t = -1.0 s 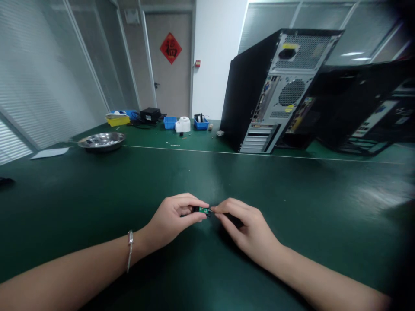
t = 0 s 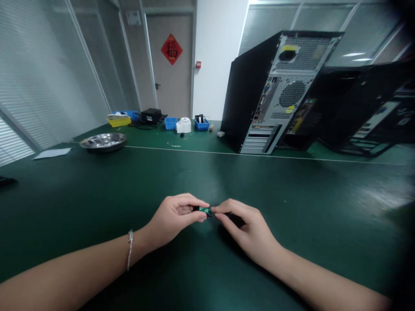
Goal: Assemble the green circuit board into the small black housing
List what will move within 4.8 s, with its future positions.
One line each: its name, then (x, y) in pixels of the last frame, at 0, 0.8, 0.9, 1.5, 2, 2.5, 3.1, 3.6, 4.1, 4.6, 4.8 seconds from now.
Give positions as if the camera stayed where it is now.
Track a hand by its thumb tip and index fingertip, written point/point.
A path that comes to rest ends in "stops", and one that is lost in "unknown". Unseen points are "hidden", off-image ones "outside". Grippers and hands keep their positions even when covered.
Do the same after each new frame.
small black housing: (203, 211) (203, 211) (203, 212) (204, 214) (205, 234) (206, 235) (200, 207) (197, 206) (204, 211) (207, 212) (208, 212)
green circuit board: (204, 210) (204, 210) (204, 210) (204, 210) (209, 223) (215, 236) (214, 233) hidden hidden hidden hidden
small green-handled screwdriver: (219, 214) (220, 216) (220, 216) (218, 214) (218, 213) (219, 212) (221, 221) (220, 224) (221, 216) (225, 211) (225, 213)
left hand: (207, 216)/(210, 208) (208, 215)/(209, 208) (208, 215)/(209, 208) (205, 211)/(205, 198) (211, 230)/(214, 227) (211, 227)/(212, 223) (204, 216)/(206, 200) (200, 198)/(203, 211) (209, 214)/(208, 207) (215, 223)/(214, 211) (215, 225)/(218, 213)
right hand: (218, 214)/(211, 216) (220, 215)/(211, 217) (220, 215)/(210, 218) (221, 215)/(212, 215) (220, 214)/(213, 215) (220, 214)/(214, 215) (218, 242)/(215, 229) (213, 225)/(210, 229) (213, 218)/(212, 221) (214, 214)/(214, 218) (213, 215)/(215, 219)

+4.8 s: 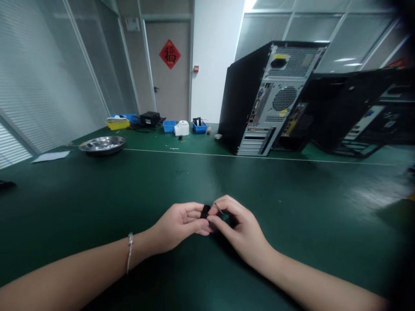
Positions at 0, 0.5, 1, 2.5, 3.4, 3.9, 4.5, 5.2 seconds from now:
small black housing: (206, 212) (204, 209) (200, 205) (198, 210) (200, 210) (199, 207) (201, 203) (203, 207)
green circuit board: hidden (204, 213) (201, 205) (199, 210) (200, 210) (199, 207) (200, 207) (204, 209)
small green-handled screwdriver: (221, 213) (221, 214) (216, 208) (214, 213) (216, 213) (213, 210) (210, 217) (214, 211)
left hand: (212, 224)/(215, 213) (205, 215)/(210, 217) (201, 207)/(210, 204) (205, 216)/(208, 209) (205, 217)/(209, 208) (204, 214)/(207, 206) (201, 212)/(206, 194) (202, 212)/(211, 203)
right hand: (210, 214)/(212, 218) (210, 217)/(209, 213) (218, 211)/(210, 203) (215, 213)/(207, 214) (215, 213)/(207, 214) (215, 211)/(206, 209) (212, 218)/(203, 219) (215, 212)/(207, 210)

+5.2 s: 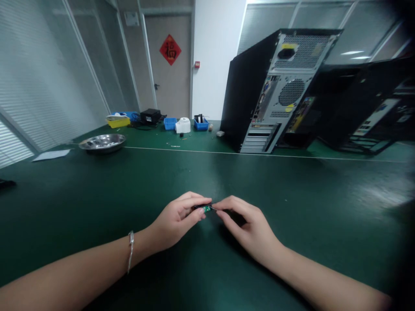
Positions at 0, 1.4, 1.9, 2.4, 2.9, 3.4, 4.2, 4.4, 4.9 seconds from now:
left hand: (205, 212)/(214, 203) (207, 217)/(211, 208) (208, 216)/(212, 208) (208, 216)/(211, 206) (207, 214)/(208, 206) stops

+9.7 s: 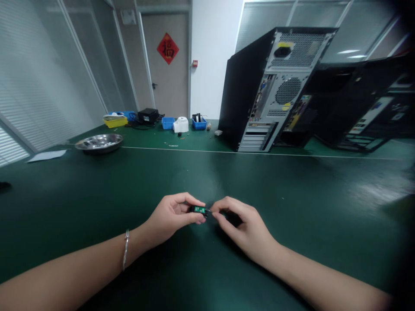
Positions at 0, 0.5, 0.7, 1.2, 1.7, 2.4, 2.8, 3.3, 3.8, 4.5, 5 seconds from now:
green circuit board: (200, 210) (200, 210) (200, 210) (200, 208) (200, 209) (193, 204) (197, 206) (203, 208) (201, 207) (200, 205) (200, 203)
left hand: (205, 220)/(204, 208) (206, 220)/(204, 208) (205, 220)/(205, 207) (205, 217)/(205, 206) (205, 217)/(206, 207) (196, 208)/(202, 204) (194, 206)/(207, 204) (200, 207)/(208, 203) (202, 215)/(205, 209) (204, 211)/(206, 200) (203, 206)/(205, 201)
right hand: (216, 213)/(211, 216) (216, 213)/(209, 215) (216, 213)/(209, 215) (216, 212)/(208, 214) (216, 214)/(208, 216) (216, 214)/(209, 214) (216, 215)/(208, 213) (217, 213)/(209, 214) (217, 213)/(208, 213) (218, 213)/(208, 211) (220, 209)/(211, 208)

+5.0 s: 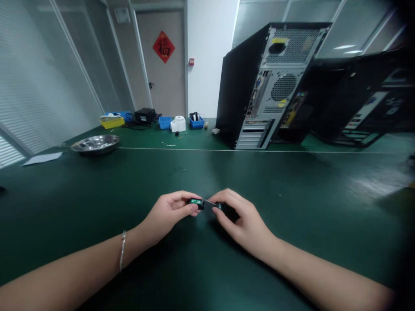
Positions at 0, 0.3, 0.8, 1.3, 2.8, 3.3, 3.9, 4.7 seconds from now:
right hand: (216, 208)/(208, 206) (214, 208)/(203, 199) (211, 211)/(200, 203) (211, 212)/(201, 204) stops

